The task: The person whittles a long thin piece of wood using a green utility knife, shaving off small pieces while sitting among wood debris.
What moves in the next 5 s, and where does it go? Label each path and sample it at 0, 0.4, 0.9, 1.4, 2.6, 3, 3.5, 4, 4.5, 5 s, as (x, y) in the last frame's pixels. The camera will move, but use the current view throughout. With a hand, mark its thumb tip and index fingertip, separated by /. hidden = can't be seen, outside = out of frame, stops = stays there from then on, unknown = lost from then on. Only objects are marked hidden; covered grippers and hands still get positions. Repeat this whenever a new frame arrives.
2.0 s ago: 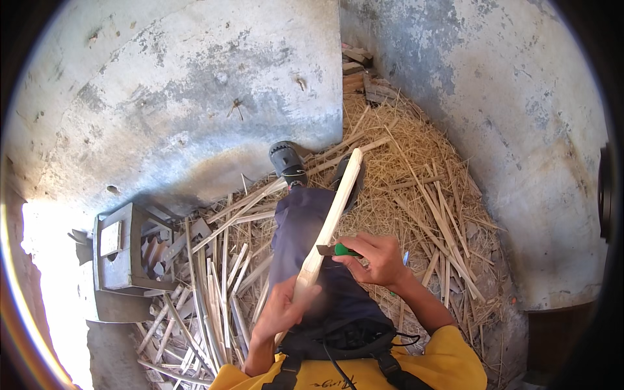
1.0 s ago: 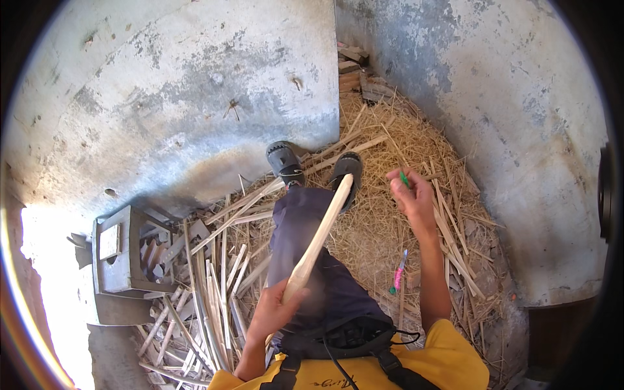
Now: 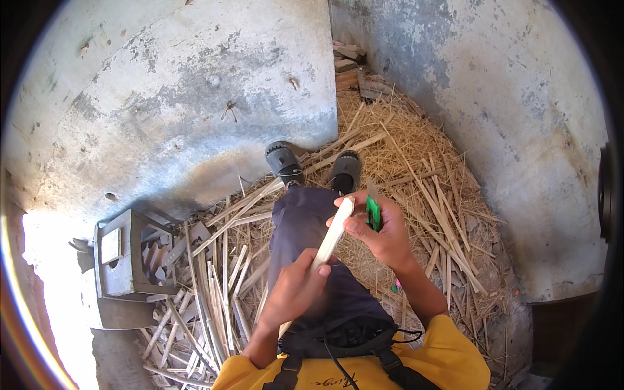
long flat bamboo strip: (322, 255) (325, 254) (324, 251) (324, 250) (317, 257) (314, 258) (302, 273) (309, 267) (309, 280) (317, 278)
green utility knife: (373, 213) (363, 242) (352, 243) (356, 234) (347, 242) (345, 242) (447, 173) (367, 219) (363, 219) (374, 218)
left hand: (329, 266)/(328, 265) (327, 264)/(323, 267) (325, 263)/(318, 267) (323, 263)/(317, 267) (321, 270)/(310, 277) (312, 271)/(305, 278) (300, 291)/(295, 296) (297, 267)/(302, 299) (305, 262)/(320, 294) (310, 266)/(316, 299)
right hand: (342, 221)/(338, 200) (347, 253)/(350, 232) (341, 252)/(346, 228) (347, 241)/(351, 219) (338, 251)/(341, 227) (337, 251)/(339, 226) (433, 165)/(433, 160) (343, 226)/(332, 209) (337, 225)/(330, 220) (347, 228)/(339, 225)

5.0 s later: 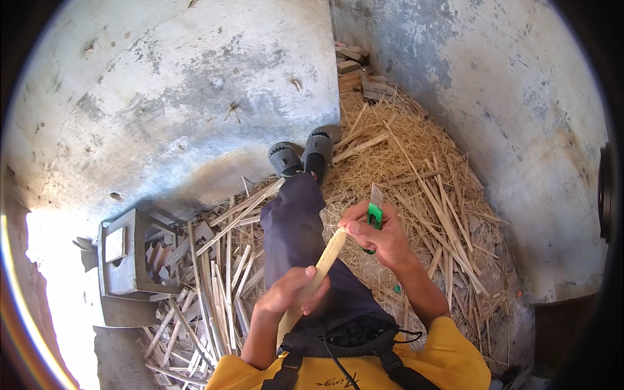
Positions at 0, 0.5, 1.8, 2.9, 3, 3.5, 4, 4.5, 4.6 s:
long flat bamboo strip: (318, 275) (319, 266) (318, 255) (311, 261) (310, 261) (311, 259) (307, 256) (317, 265) (317, 269)
green utility knife: (374, 216) (367, 234) (346, 246) (341, 249) (341, 250) (343, 241) (386, 189) (360, 217) (365, 210)
left hand: (311, 264)/(317, 297) (308, 271)/(320, 290) (320, 262)/(317, 265) (316, 266)/(309, 272) (317, 266)/(309, 271) (312, 265)/(303, 267) (297, 262)/(299, 289) (312, 253)/(331, 274) (314, 259)/(332, 265)
right hand: (348, 226)/(340, 223) (358, 243)/(353, 230) (337, 256)/(341, 233) (331, 261)/(335, 239) (331, 261)/(334, 239) (335, 249)/(337, 229) (383, 192)/(373, 187) (336, 223)/(327, 222) (342, 212)/(335, 214)

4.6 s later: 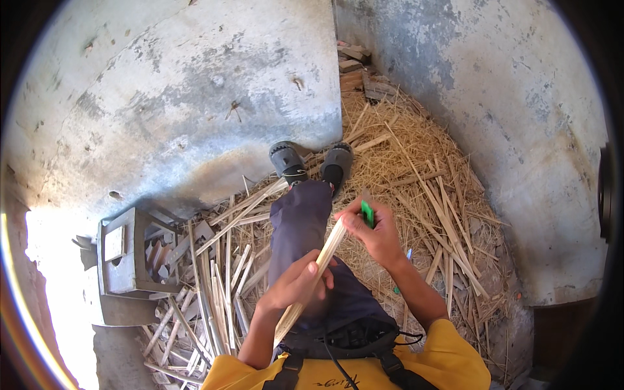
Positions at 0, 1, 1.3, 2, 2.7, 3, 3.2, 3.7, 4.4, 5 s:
long flat bamboo strip: (318, 271) (325, 237) (303, 250) (241, 209) (335, 105) (329, 109) (320, 118) (321, 124) (330, 102) (394, 105)
green utility knife: (368, 213) (398, 189) (377, 200) (383, 235) (371, 205) (363, 206) (357, 211) (358, 202) (369, 216) (400, 195)
left hand: (314, 262)/(332, 267) (318, 268)/(313, 259) (303, 265)/(294, 250) (265, 220)/(271, 209) (360, 254)/(363, 243) (350, 251)/(355, 238) (349, 248)/(348, 225) (342, 237)/(345, 220) (336, 243)/(341, 223) (334, 250)/(340, 244)
right hand: (344, 214)/(337, 216) (383, 190)/(380, 182) (368, 203)/(369, 190) (367, 247)/(371, 240) (348, 200)/(350, 202) (344, 208)/(342, 202) (339, 215)/(335, 207) (341, 206)/(335, 200) (343, 222)/(341, 207) (370, 186)/(376, 169)

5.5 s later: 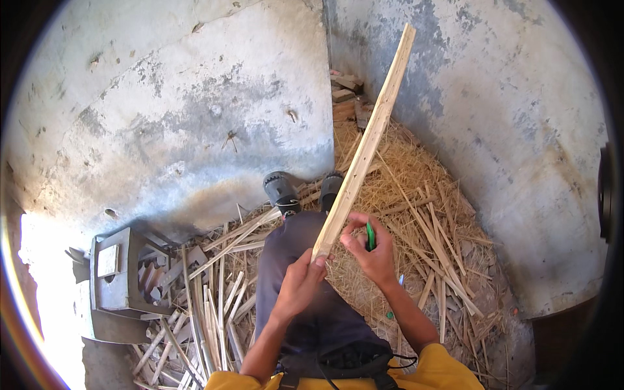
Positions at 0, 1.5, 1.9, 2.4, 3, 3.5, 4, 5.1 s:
long flat bamboo strip: (361, 164) (370, 201) (366, 208) (372, 215) (362, 189) (369, 185) (365, 183) (365, 218)
green utility knife: (371, 235) (382, 205) (400, 202) (401, 211) (391, 227) (340, 271) (335, 268) (399, 205)
left hand: (323, 258)/(330, 257) (316, 288)/(319, 294) (309, 298)/(310, 302) (302, 304)/(304, 302) (309, 289)/(316, 292) (319, 285)/(325, 279) (318, 281)/(326, 279) (312, 304)/(317, 308)
right hand: (347, 236)/(354, 216) (372, 222)/(376, 214) (393, 202)/(395, 194) (385, 201)/(382, 201) (385, 231)/(388, 217) (334, 280)/(338, 265) (334, 277)/(334, 264) (390, 212)/(392, 209)

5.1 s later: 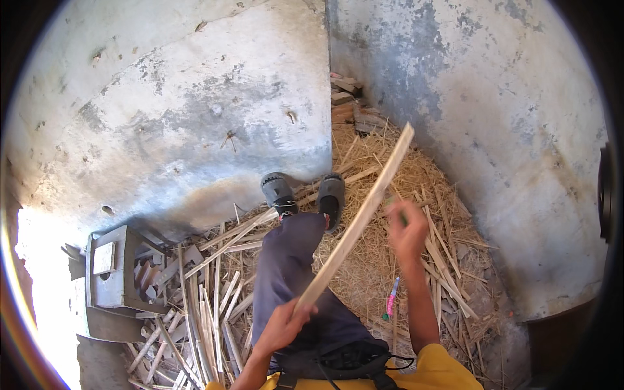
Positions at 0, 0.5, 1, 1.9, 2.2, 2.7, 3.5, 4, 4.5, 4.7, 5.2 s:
long flat bamboo strip: (361, 219) (341, 221) (354, 209) (348, 177) (360, 178) (359, 202) (353, 181) (346, 192) (340, 185) (349, 186) (346, 195)
green utility knife: (394, 207) (378, 245) (371, 236) (339, 267) (337, 272) (381, 210) (337, 268) (358, 237) (349, 241) (354, 245) (368, 227)
left hand: (307, 305)/(312, 308) (305, 297)/(310, 301) (315, 296)/(318, 294) (310, 291)/(307, 290) (314, 294)/(307, 293) (312, 311)/(305, 312) (309, 292)/(300, 299) (309, 301)/(299, 308) (300, 301)/(293, 306) stops
right hand: (385, 214)/(387, 211) (378, 229)/(372, 227) (350, 232)/(353, 223) (329, 272)/(331, 260) (325, 280)/(331, 264) (376, 210)/(373, 204) (329, 274)/(335, 261) (348, 242)/(354, 230) (342, 246)/(338, 242) (346, 247)/(339, 240) (351, 222)/(345, 213)

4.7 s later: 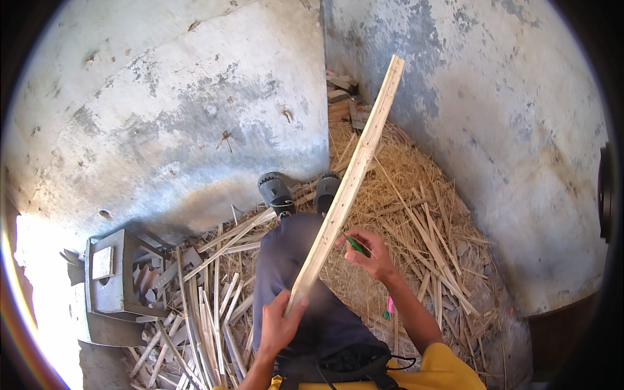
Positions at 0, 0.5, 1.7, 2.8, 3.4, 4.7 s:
long flat bamboo strip: (349, 185) (345, 194) (346, 201) (349, 205) (349, 205) (334, 221)
green utility knife: (355, 245) (369, 226) (402, 249) (365, 240) (355, 242) (429, 192)
left hand: (304, 300)/(298, 306) (302, 298)/(298, 305) (303, 283)/(307, 291) (296, 283)/(310, 323) (296, 285)/(306, 327) (286, 311)/(305, 323)
right hand: (347, 247)/(340, 240) (352, 222)/(345, 212) (395, 256)/(400, 239) (360, 251)/(367, 234) (352, 253)/(356, 242) (416, 193)/(418, 194)

